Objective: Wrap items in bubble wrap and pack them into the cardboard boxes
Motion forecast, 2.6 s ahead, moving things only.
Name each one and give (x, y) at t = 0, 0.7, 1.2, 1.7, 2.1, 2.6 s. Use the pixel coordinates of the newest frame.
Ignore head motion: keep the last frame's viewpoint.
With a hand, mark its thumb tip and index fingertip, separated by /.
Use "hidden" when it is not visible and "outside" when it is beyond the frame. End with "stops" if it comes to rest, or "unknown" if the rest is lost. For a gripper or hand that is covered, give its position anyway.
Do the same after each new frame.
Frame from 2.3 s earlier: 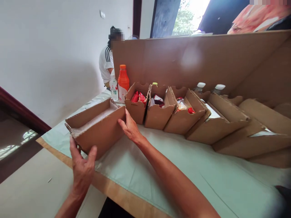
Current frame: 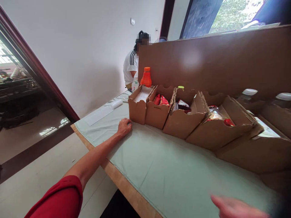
small roll of bubble wrap: (117, 104) (116, 96) (148, 149) (178, 177) (174, 171) (168, 169)
left hand: (132, 122)/(130, 118) (118, 97)/(115, 96) (144, 145)/(149, 149) (166, 172)/(166, 164) (157, 168)/(155, 168) (149, 167)/(146, 169)

